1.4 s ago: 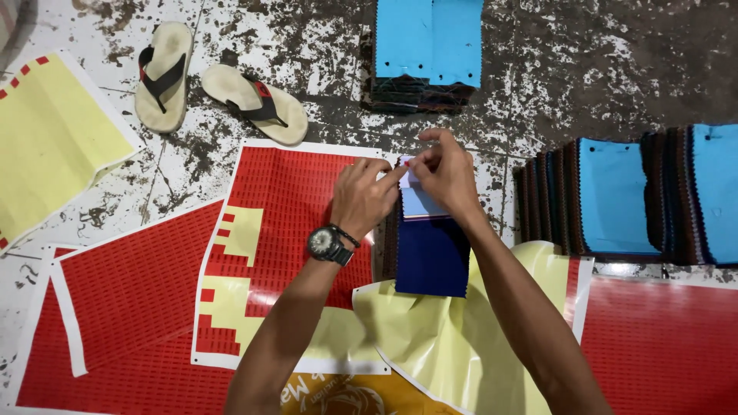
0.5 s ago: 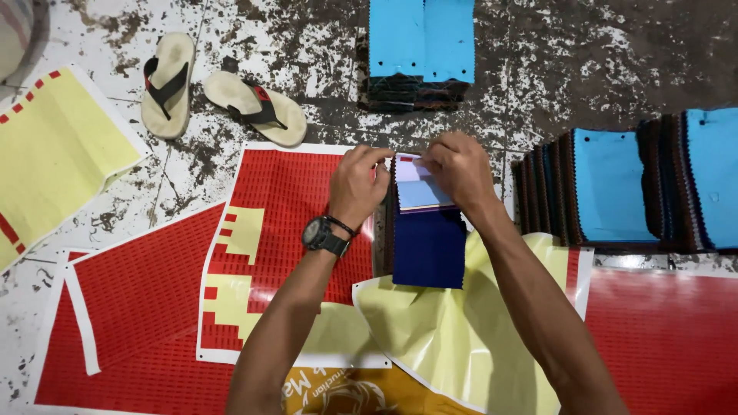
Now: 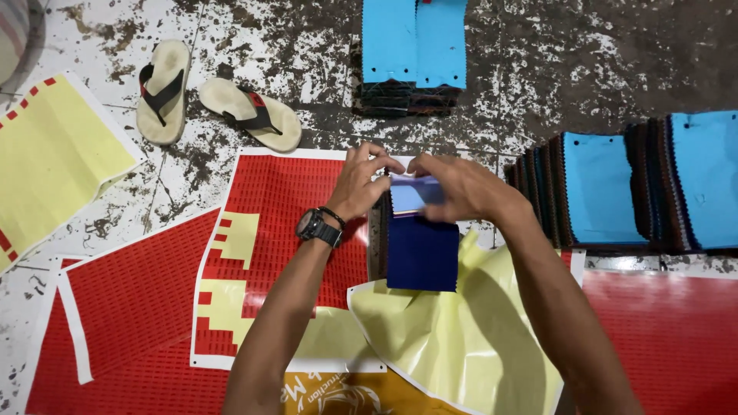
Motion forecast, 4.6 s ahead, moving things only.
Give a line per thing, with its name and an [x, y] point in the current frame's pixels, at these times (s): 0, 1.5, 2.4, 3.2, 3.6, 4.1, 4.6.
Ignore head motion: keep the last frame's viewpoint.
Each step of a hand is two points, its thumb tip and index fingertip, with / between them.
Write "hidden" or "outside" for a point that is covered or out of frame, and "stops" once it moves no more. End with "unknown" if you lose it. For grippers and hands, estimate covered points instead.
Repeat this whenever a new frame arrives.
yellow backing sheet with red sticker strip: [464, 325] [464, 325] [472, 323] [471, 316] [474, 317] [492, 319] [478, 317]
left hand: [383, 184]/[398, 174] [390, 188]/[398, 173] [535, 366]/[562, 342] [537, 343]/[556, 322] [535, 344]/[550, 311] [533, 337]/[543, 304] [547, 339]/[552, 296]
right hand: [431, 216]/[421, 183] [405, 285]/[411, 270] [555, 352]/[566, 354] [545, 341]/[556, 345] [550, 345]/[562, 347] [567, 358]/[575, 360] [553, 343]/[567, 343]

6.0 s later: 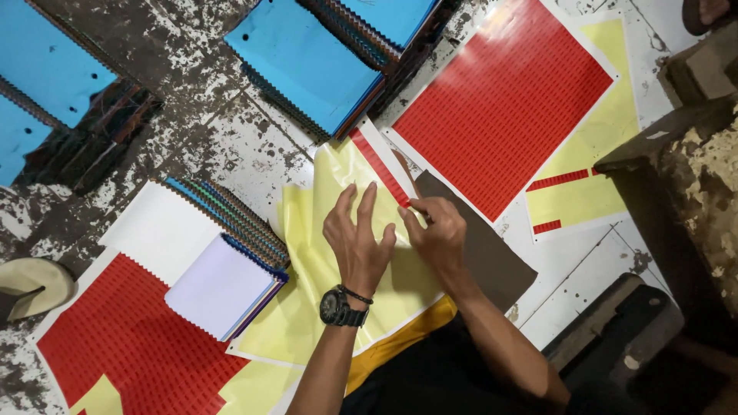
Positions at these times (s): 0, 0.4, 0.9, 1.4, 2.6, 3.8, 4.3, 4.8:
yellow backing sheet with red sticker strip: [343, 251] [343, 253] [341, 252] [339, 253] [340, 249] [362, 254] stops
small red sticker: hidden hidden hidden hidden hidden [218, 242] [129, 283] [121, 238]
left hand: [388, 226]/[374, 185] [397, 222]/[357, 184] [383, 212]/[359, 186] [376, 205]/[357, 170] [363, 197]/[330, 167] [115, 315]/[176, 276] [66, 338]/[72, 296] [133, 270]/[130, 258]
right hand: [403, 209]/[412, 205] [402, 229]/[407, 213] [401, 208]/[406, 207] [406, 203]/[408, 196] [397, 198]/[411, 185] [225, 248]/[217, 238] [136, 282]/[138, 276] [130, 232]/[132, 232]

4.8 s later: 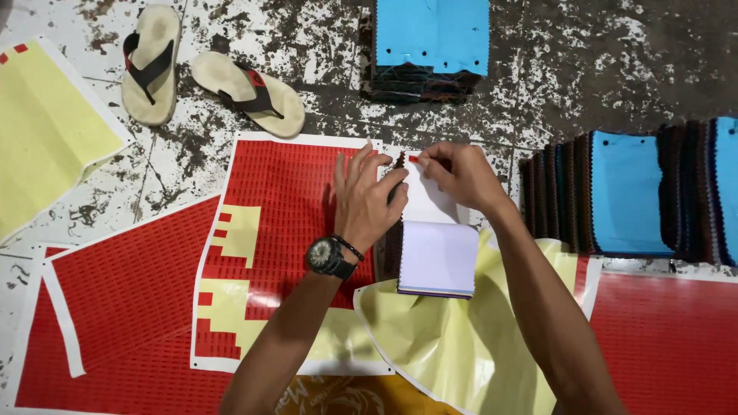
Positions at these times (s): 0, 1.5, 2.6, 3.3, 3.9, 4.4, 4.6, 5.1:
left hand: [404, 185]/[405, 175] [399, 173]/[410, 143] [373, 165]/[394, 134] [382, 163]/[401, 148] [394, 165]/[410, 163] [370, 167]/[386, 142] [370, 162]/[385, 140] [396, 157]/[408, 136]
right hand: [426, 163]/[422, 163] [428, 170]/[424, 166] [432, 163]/[434, 172] [425, 163]/[421, 163] [432, 163]/[432, 146] [425, 158]/[429, 155] [427, 156]/[430, 162] [424, 182]/[420, 175]

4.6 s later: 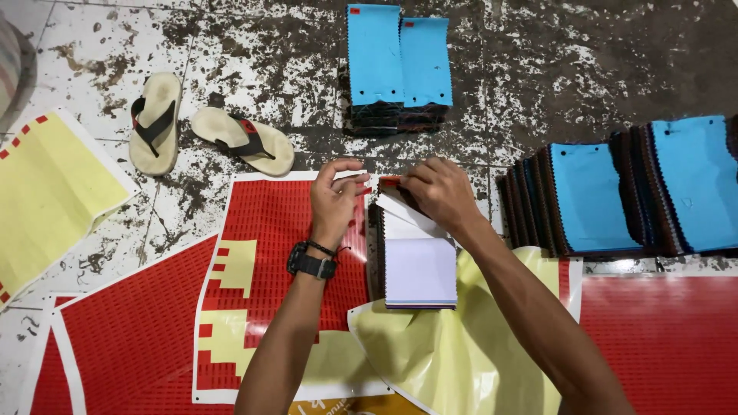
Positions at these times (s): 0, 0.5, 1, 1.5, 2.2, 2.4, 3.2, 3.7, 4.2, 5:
small red sticker: hidden [385, 191] [391, 184] [392, 180] [394, 207] [394, 207] hidden hidden hidden hidden
left hand: [350, 188]/[360, 168] [372, 182]/[380, 162] [359, 192]/[377, 186] [372, 190]/[384, 189] [376, 179]/[381, 160] [380, 173]/[385, 160] [360, 159]/[363, 153] [373, 196]/[384, 191] [361, 191]/[376, 179] [363, 150]/[372, 144]
right hand: [403, 179]/[406, 184] [400, 202]/[396, 196] [399, 191]/[396, 187] [405, 188]/[403, 170] [405, 202]/[402, 195] [399, 206]/[394, 198] [408, 191]/[405, 192] [400, 191]/[399, 190] [405, 178]/[409, 186] [405, 199]/[401, 198]

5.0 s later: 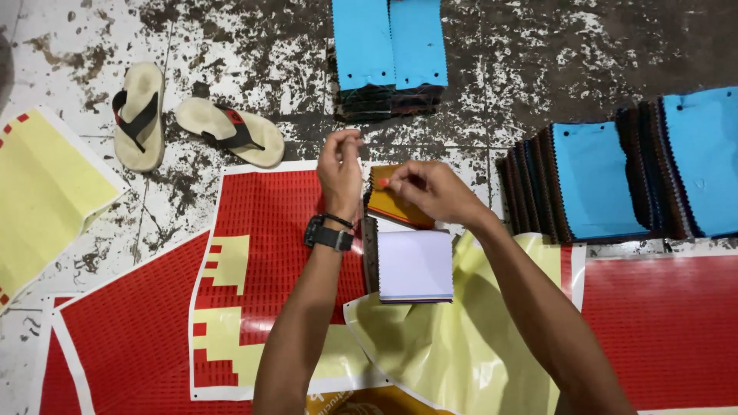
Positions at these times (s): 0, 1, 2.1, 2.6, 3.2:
fabric swatch book: [411, 234] [409, 233] [405, 237] [401, 234] [459, 236]
left hand: [350, 139]/[359, 132] [364, 189]/[376, 178] [361, 175]/[380, 163] [382, 195]/[390, 186] [480, 238]/[486, 235]
right hand: [396, 190]/[392, 189] [398, 178]/[397, 171] [404, 193]/[395, 175] [404, 311]/[402, 281] [560, 290]/[571, 276]

